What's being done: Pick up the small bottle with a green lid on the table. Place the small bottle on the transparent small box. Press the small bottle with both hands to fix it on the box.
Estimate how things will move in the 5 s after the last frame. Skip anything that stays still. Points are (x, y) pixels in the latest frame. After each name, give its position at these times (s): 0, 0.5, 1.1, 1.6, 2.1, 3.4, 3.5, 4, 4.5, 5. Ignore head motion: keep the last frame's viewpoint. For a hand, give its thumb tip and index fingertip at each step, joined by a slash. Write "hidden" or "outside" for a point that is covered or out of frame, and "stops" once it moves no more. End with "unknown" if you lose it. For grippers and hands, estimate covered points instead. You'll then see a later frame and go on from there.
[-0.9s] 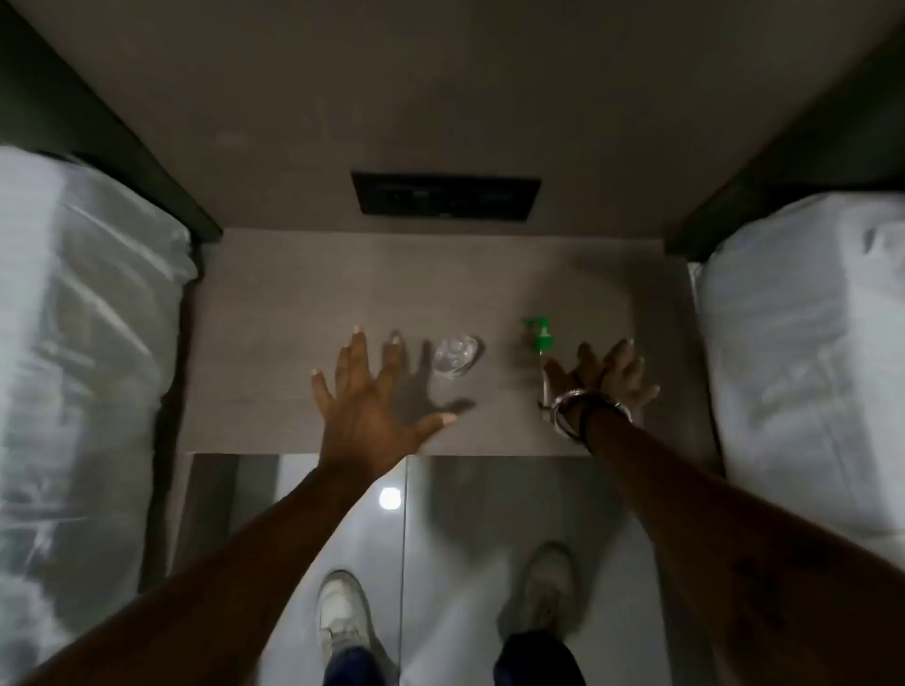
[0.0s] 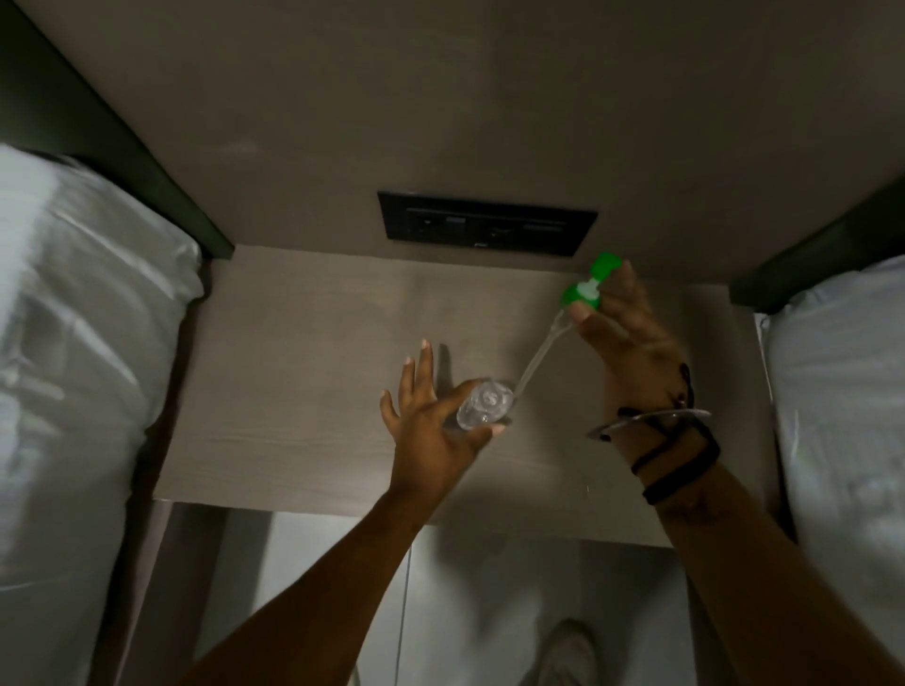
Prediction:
green pump cap with clear tube: (585, 291) (486, 377) (494, 391) (498, 385) (497, 399) (503, 390) (504, 383) (503, 384) (509, 390) (514, 397)
left hand: (505, 427)/(488, 385) (503, 425)/(485, 385) (491, 422)/(482, 381) (499, 425)/(485, 378) (496, 431)/(487, 383) (503, 426)/(495, 371) (500, 422)/(495, 373) (501, 420)/(492, 369) (502, 426)/(501, 369) (497, 429)/(504, 372)
right hand: (565, 309)/(575, 291) (481, 391)/(486, 363) (452, 424)/(493, 375) (473, 402)/(482, 357) (470, 422)/(501, 373) (478, 407)/(485, 382) (468, 406)/(495, 363) (480, 404)/(506, 369) (490, 405)/(507, 370) (508, 402)/(529, 409)

